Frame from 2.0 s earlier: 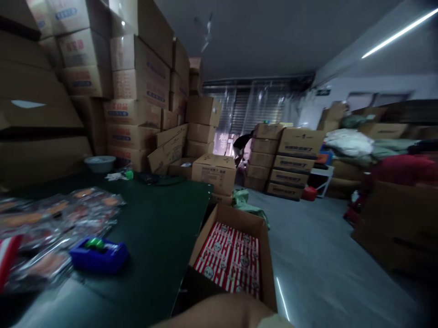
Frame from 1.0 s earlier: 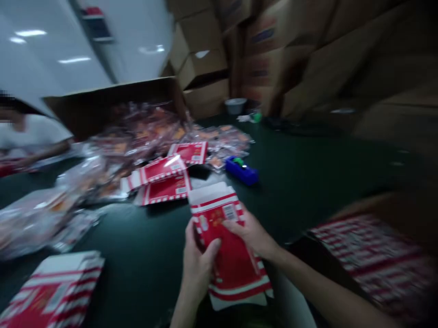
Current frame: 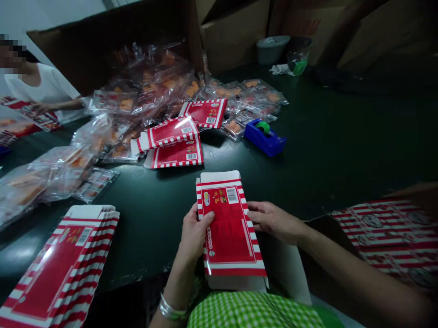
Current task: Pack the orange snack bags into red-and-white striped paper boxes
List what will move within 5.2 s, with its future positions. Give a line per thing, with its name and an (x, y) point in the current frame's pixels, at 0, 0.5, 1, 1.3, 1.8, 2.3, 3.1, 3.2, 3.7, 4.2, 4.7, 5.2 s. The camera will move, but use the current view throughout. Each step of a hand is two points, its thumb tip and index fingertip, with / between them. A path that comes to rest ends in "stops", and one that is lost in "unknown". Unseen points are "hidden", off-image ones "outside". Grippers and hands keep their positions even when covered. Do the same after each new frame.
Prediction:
red-and-white striped paper box: (228, 230) (231, 225) (229, 238) (231, 250) (239, 249) (241, 262) (243, 266) (244, 264) (241, 265) (245, 269) (245, 279) (255, 276)
left hand: (217, 210)/(210, 201) (218, 211)/(212, 199) (214, 215)/(205, 195) (215, 212)/(211, 198) (216, 206)/(214, 212) (217, 205)/(217, 204) (230, 206)/(233, 210) (229, 204)/(233, 210) (229, 210)/(230, 215) (231, 209)/(230, 212) (233, 212)/(232, 217) (229, 224)/(228, 208)
right hand: (242, 208)/(231, 202) (248, 221)/(237, 204) (246, 225)/(237, 206) (251, 214)/(244, 188) (255, 212)/(253, 215) (251, 206)/(250, 209) (242, 213)/(240, 210) (240, 210)/(243, 211) (241, 211)/(240, 214) (239, 212)/(237, 210) (237, 216)/(239, 223) (245, 217)/(250, 225)

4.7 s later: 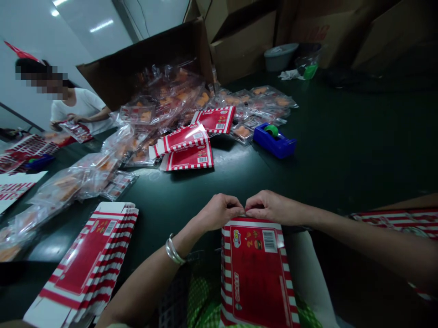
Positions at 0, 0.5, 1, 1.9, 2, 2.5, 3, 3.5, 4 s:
red-and-white striped paper box: (256, 275) (265, 272) (259, 269) (262, 273) (260, 271) (253, 239) (252, 235) (251, 236) (224, 178)
left hand: (243, 210)/(242, 215) (240, 221)/(238, 207) (233, 215)/(233, 215) (242, 217)/(243, 218) (243, 217)/(243, 220) (239, 211)/(237, 216) (237, 209)/(237, 214) (227, 193)/(226, 194) (276, 222)/(293, 228)
right hand: (247, 214)/(250, 222) (255, 215)/(260, 224) (269, 210)/(265, 217) (278, 224)/(268, 219) (279, 220)/(269, 217) (282, 139)/(287, 131) (294, 136)/(291, 137) (293, 144)/(294, 150) (294, 195)/(287, 201)

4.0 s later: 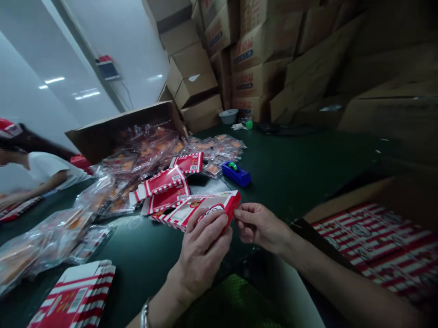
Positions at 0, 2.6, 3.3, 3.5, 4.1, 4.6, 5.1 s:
red-and-white striped paper box: (198, 211) (148, 182) stops
red-and-white striped paper box: (67, 302) (191, 252) (201, 245) (206, 245) (217, 261) (222, 273) (226, 283)
left hand: (226, 233)/(235, 233) (188, 241)/(193, 237) (211, 238)/(202, 229) (209, 239)/(201, 232) (204, 248)/(198, 234) (201, 240)/(202, 244) (206, 243)/(205, 244)
right hand: (233, 211)/(236, 218) (197, 243)/(193, 237) (211, 225)/(210, 219) (223, 231)/(212, 225) (227, 239)/(221, 237) (229, 234)/(226, 234) (232, 233)/(231, 235)

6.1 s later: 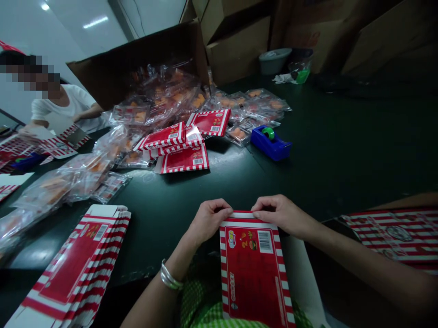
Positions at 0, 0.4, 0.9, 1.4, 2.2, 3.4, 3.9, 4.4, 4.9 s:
red-and-white striped paper box: (253, 271) (257, 272) (250, 267) (247, 242) (254, 258) (269, 211) (203, 144) (178, 118) (178, 118)
red-and-white striped paper box: (72, 264) (72, 264) (72, 264) (72, 264) (72, 264) (72, 264) (72, 264) (74, 257) (223, 236)
left hand: (233, 208)/(232, 216) (228, 219)/(226, 208) (233, 217)/(236, 220) (229, 209)/(231, 214) (231, 211)/(232, 214) (258, 258)/(286, 263) (153, 203)/(143, 177) (69, 222)/(68, 225) (175, 198)/(165, 189)
right hand: (250, 213)/(253, 217) (265, 221)/(254, 216) (265, 219)/(254, 219) (279, 138)/(281, 134) (288, 144)/(286, 146) unknown

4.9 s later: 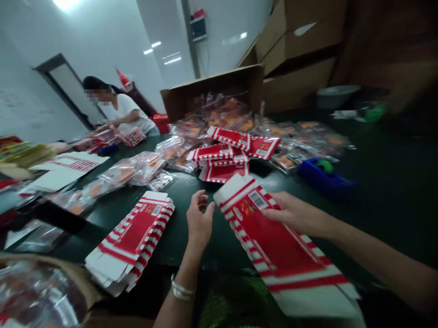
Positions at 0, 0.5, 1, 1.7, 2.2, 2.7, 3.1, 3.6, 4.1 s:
red-and-white striped paper box: (277, 246) (319, 271) (313, 259) (287, 256) (291, 282) (303, 298) (305, 304) (301, 305) (296, 311)
left hand: (225, 201)/(216, 191) (266, 233)/(271, 235) (289, 248)/(272, 220) (281, 237)/(271, 225) (270, 241)/(248, 217) (275, 232)/(265, 227) (277, 233)/(268, 234) (275, 234)/(268, 228) (266, 236)/(272, 238)
right hand: (253, 210)/(248, 211) (282, 232)/(263, 222) (308, 226)/(291, 210) (310, 241)/(295, 227) (308, 253)/(306, 227) (323, 244)/(313, 237) (334, 253)/(323, 257) (322, 250)/(316, 249) (293, 251)/(294, 249)

